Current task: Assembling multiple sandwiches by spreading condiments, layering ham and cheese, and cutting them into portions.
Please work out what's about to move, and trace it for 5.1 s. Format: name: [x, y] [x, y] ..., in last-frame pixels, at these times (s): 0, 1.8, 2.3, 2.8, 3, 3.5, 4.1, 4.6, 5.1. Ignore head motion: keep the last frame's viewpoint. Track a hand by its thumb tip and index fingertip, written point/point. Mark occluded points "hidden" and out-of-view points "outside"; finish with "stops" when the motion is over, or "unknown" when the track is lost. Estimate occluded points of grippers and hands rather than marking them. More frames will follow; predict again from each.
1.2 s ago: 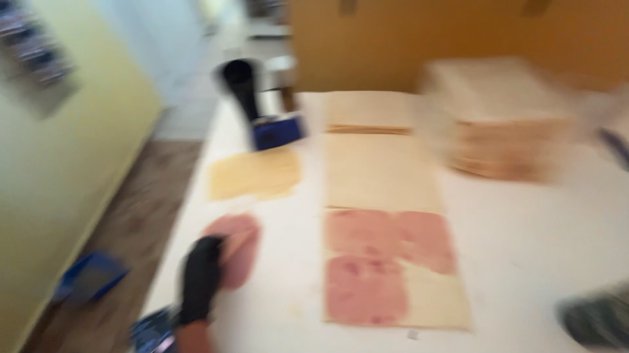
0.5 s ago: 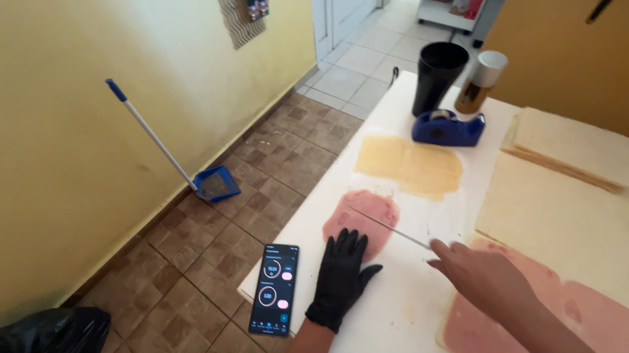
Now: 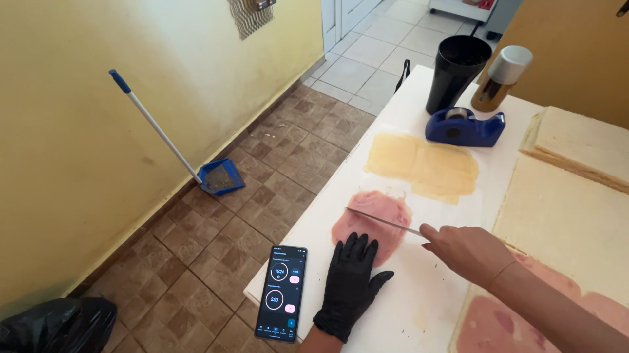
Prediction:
steel kitchen knife: [408, 229] hidden hidden hidden hidden outside stops
cut piece of ham: [366, 236] [363, 230] [342, 208] [339, 198] [344, 194] [519, 306] outside outside outside
left hand: [389, 271]/[374, 242] [387, 239]/[384, 239] [336, 190]/[334, 187] [332, 180]/[332, 180] [335, 183]/[336, 180] [502, 285]/[512, 274] outside outside [548, 350]/[557, 340]

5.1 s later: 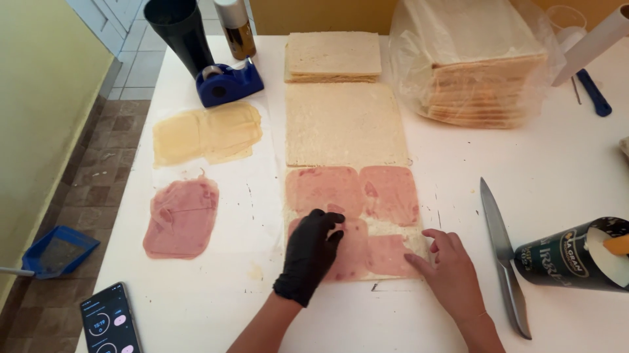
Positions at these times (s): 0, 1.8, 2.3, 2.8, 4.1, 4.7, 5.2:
yellow cheese slice: hidden [224, 127] [220, 123] [238, 121] [312, 113] [315, 103] [307, 98]
left hand: [339, 231]/[342, 221] [213, 116]/[209, 109] [210, 111]/[207, 100] [240, 107]/[240, 92] [301, 104]/[295, 95] [296, 93]/[292, 88] [247, 74]/[241, 72]

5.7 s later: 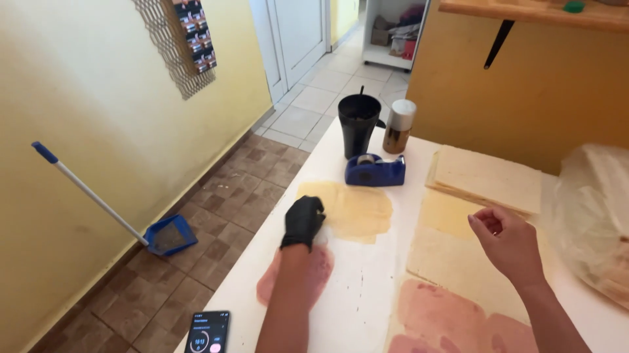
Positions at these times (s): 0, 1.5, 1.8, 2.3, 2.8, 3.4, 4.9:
yellow cheese slice: hidden hidden hidden [368, 204] [368, 203] [388, 229] [446, 259]
left hand: [319, 212]/[318, 208] [350, 193]/[356, 187] [349, 197]/[355, 193] [367, 193]/[375, 189] [364, 191]/[374, 187] [404, 217]/[418, 208] [426, 234]/[422, 223]
right hand: [473, 220]/[474, 225] [493, 290]/[494, 292] [495, 299]/[494, 302] [494, 303]/[493, 307] [499, 311]/[498, 311] [426, 270]/[439, 227] [467, 256]/[478, 246]

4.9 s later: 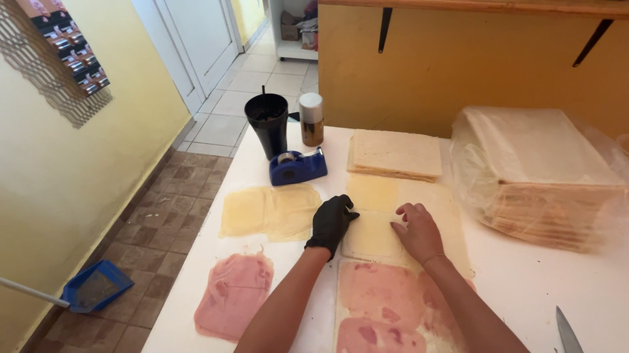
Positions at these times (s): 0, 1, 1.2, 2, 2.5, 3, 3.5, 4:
yellow cheese slice: hidden [287, 207] [288, 206] [394, 218] [423, 194] [430, 181] [423, 192] [423, 197]
left hand: [355, 215]/[349, 206] [275, 195]/[277, 187] [279, 194]/[277, 188] [383, 189]/[380, 188] [407, 186]/[403, 175] [419, 166]/[418, 161] [407, 195]/[405, 184] [405, 204]/[408, 198]
right hand: [393, 226]/[400, 215] [422, 278]/[425, 271] [432, 286]/[434, 283] [414, 223]/[390, 240] [440, 197]/[447, 202] [443, 177]/[448, 169] [440, 194]/[441, 193] [442, 199]/[443, 203]

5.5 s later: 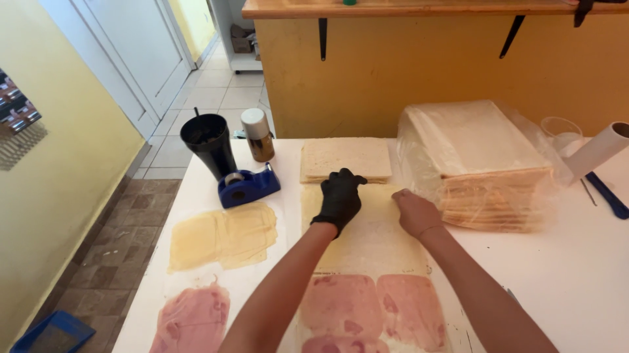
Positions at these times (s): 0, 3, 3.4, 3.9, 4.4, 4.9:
yellow cheese slice: hidden [191, 245] [332, 223] [389, 216] [393, 237] [394, 241]
left hand: [352, 193]/[363, 187] [193, 239]/[197, 224] [337, 215]/[337, 198] [396, 202]/[392, 187] [383, 226]/[378, 218] [382, 240]/[370, 226]
right hand: [405, 211]/[394, 199] [386, 324]/[378, 310] [384, 242]/[366, 248] [407, 222]/[404, 212] [404, 238]/[406, 226] [407, 246]/[413, 234]

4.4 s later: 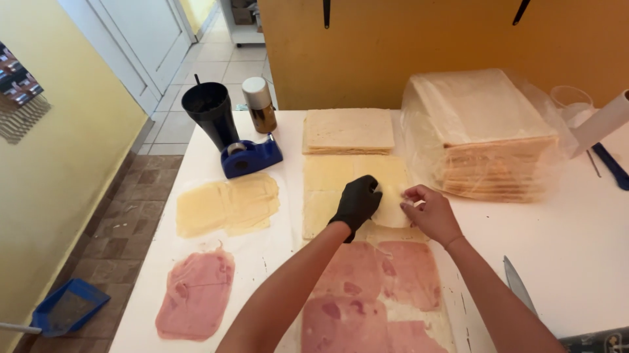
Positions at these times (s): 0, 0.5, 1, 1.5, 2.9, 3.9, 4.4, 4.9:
large square bread sheet: [360, 195] [360, 195] [360, 195] [360, 195] [360, 195] [360, 194] [363, 187] [376, 220]
left hand: [381, 196]/[377, 188] [380, 210]/[369, 195] [379, 201]/[365, 195] [361, 227]/[367, 233] [309, 215]/[316, 200] [323, 172]/[308, 172] [318, 166]/[307, 160] [309, 214]/[311, 201]
right hand: [402, 207]/[404, 196] [404, 216]/[411, 204] [413, 217]/[415, 208] [410, 244]/[396, 242] [364, 200]/[362, 198] [388, 170]/[406, 171] [408, 165]/[416, 156] [438, 224]/[445, 202]

